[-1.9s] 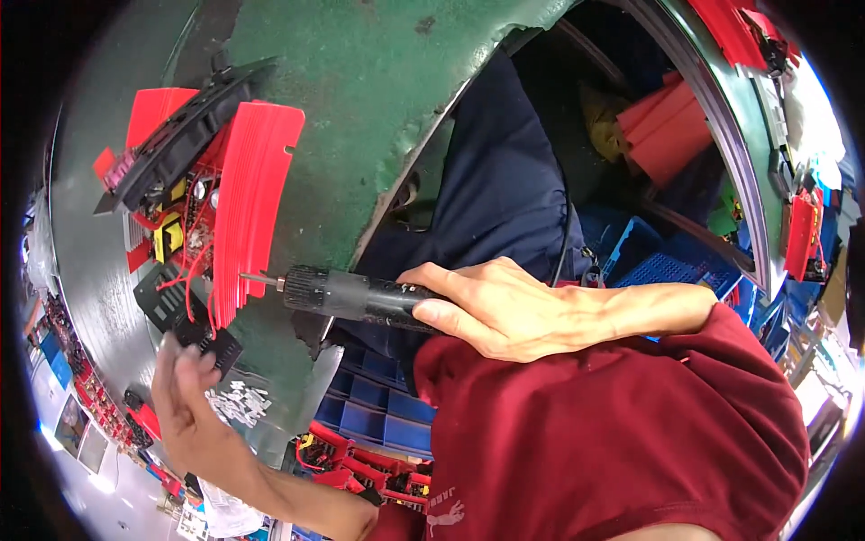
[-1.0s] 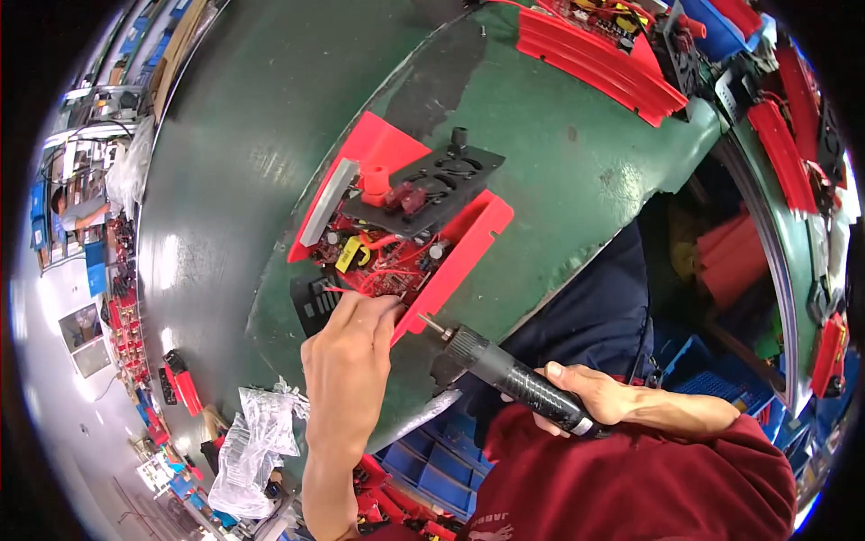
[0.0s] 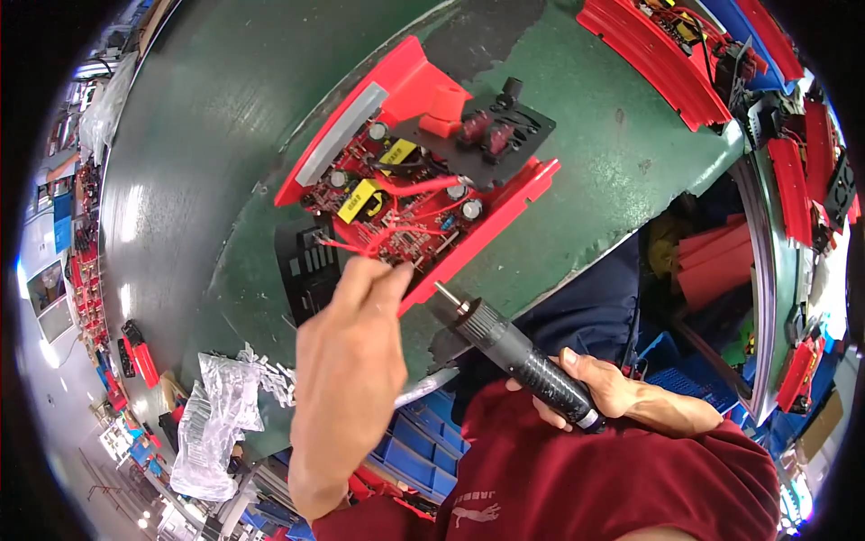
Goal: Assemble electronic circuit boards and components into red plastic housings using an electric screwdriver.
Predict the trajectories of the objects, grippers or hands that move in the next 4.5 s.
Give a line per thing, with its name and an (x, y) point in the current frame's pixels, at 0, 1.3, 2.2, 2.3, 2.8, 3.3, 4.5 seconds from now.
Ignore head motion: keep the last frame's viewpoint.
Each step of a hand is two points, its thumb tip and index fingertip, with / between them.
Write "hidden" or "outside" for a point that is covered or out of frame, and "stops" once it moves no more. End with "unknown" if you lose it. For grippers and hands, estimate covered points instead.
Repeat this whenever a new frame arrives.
black electric screwdriver: (520, 361) (606, 118) (631, 89) stops
red housing with circuit board and black end panels: (406, 196) (418, 167) (410, 162) (418, 161) (423, 169) (422, 162) (422, 162)
metal tweezers: hidden hidden (318, 359) (318, 359) (300, 347) (277, 404) (331, 335)
left hand: (397, 297)/(408, 268) (372, 233)/(393, 292) (351, 100)/(313, 32) (271, 178)/(227, 154) (303, 329)/(303, 342) (286, 393)/(284, 380) (339, 315)/(323, 306)
right hand: (568, 342)/(509, 382) (642, 204)/(662, 158) (510, 223)/(464, 204) (512, 213)/(466, 195) (523, 208)/(470, 192) (343, 331)/(327, 327) (637, 158)/(658, 120)

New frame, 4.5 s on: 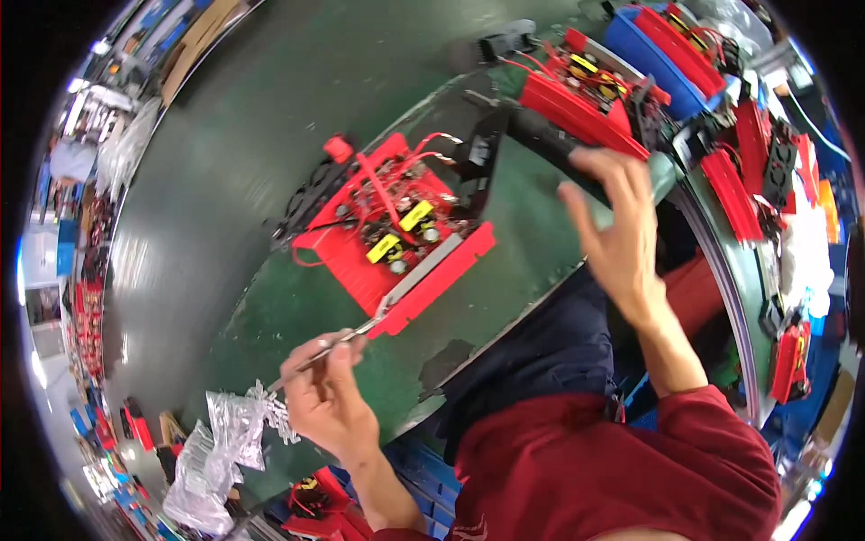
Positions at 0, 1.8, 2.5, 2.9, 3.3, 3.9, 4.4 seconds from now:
black electric screwdriver: (557, 146) (527, 347) (566, 301) (569, 291) (571, 288) (572, 278) (576, 274)
metal tweezers: (331, 348) (402, 256) (431, 249) (429, 247) (434, 241) stops
left hand: (336, 345)/(322, 338) (377, 277)/(357, 265) (430, 267)/(414, 252) (430, 266)/(416, 256) stops
right hand: (563, 200)/(573, 165) (544, 398)/(540, 355) (577, 359)/(576, 318) (580, 349)/(578, 309) (581, 345)/(579, 304) (582, 337)/(580, 295) (586, 336)/(583, 293)

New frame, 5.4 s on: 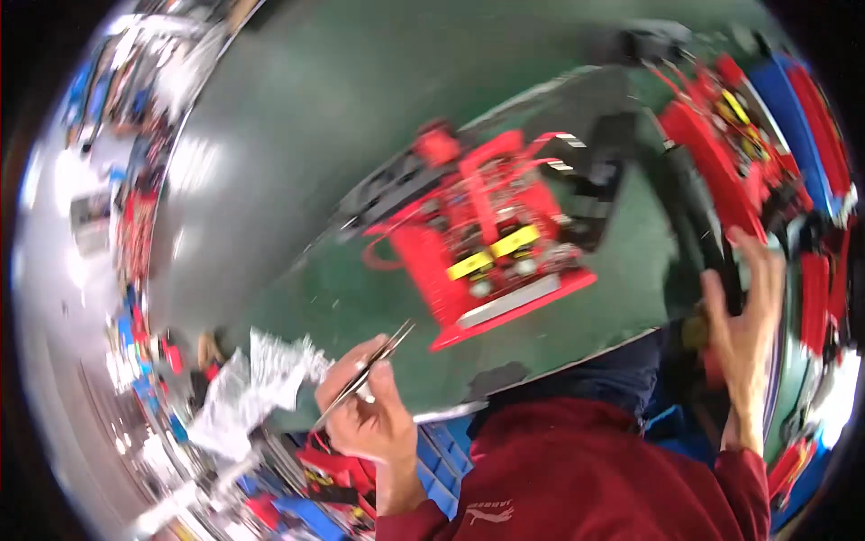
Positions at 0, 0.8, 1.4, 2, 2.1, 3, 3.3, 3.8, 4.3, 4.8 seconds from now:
black electric screwdriver: (703, 223) (709, 233) (709, 233) (710, 210) (709, 215) (551, 373) (555, 376) (568, 395) (595, 412) (597, 410)
metal tweezers: (362, 376) (349, 381) (399, 381) (411, 295) (413, 290) (409, 272) (406, 274) (416, 296) (489, 360) (471, 352)
left hand: (377, 366)/(354, 356) (353, 380)/(356, 368) (406, 388)/(399, 360) (428, 292)/(420, 276) (435, 286)/(428, 269) (448, 263)/(425, 245) (446, 263)/(421, 246) (448, 284)/(430, 270) (510, 341)/(503, 330) (469, 359)/(471, 341)
right hand: (717, 284)/(733, 244) (374, 350)/(370, 340) (488, 379)/(477, 365) (700, 232)/(733, 200) (698, 232)/(734, 204) (547, 422)/(561, 381) (552, 422)/(567, 384) (597, 393)/(554, 430) (636, 416)/(588, 449) (610, 446)/(591, 452)

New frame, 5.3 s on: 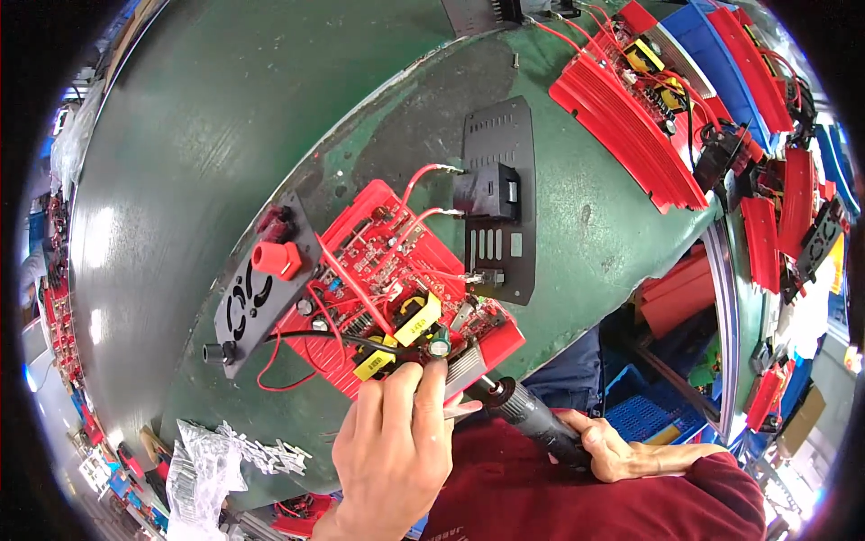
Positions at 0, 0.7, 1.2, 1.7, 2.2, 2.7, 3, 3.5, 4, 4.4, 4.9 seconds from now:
black electric screwdriver: (538, 421) (541, 423) (556, 394) (515, 414) (474, 416) (464, 415) (491, 431) (520, 437) (529, 441) (508, 424) (515, 136)
red housing with circuit board and black end panels: (392, 298) (393, 288) (382, 284) (389, 324) (389, 324) (389, 324) (389, 324) (388, 310) (388, 311) (366, 312) (108, 196)
metal tweezers: (453, 411) (453, 419) (470, 328) (279, 383) hidden hidden hidden hidden hidden hidden hidden
left hand: (439, 410)/(436, 368) (446, 395)/(440, 367) (449, 328)/(436, 316) (280, 379)/(269, 366) (243, 404)/(233, 384) (296, 359)/(297, 329) (343, 369)/(342, 357) (391, 391)/(384, 382) (393, 397)/(395, 384) (401, 412)/(387, 378) (156, 301)/(122, 284)
right hand: (589, 434)/(537, 421) (572, 412)/(523, 439) (591, 408)/(556, 397) (557, 429)/(533, 408) (521, 439)/(504, 411) (514, 442)/(495, 415) (532, 438)/(500, 436) (559, 442)/(526, 445) (570, 435)/(533, 465) (543, 416)/(497, 439) (583, 70)/(565, 23)

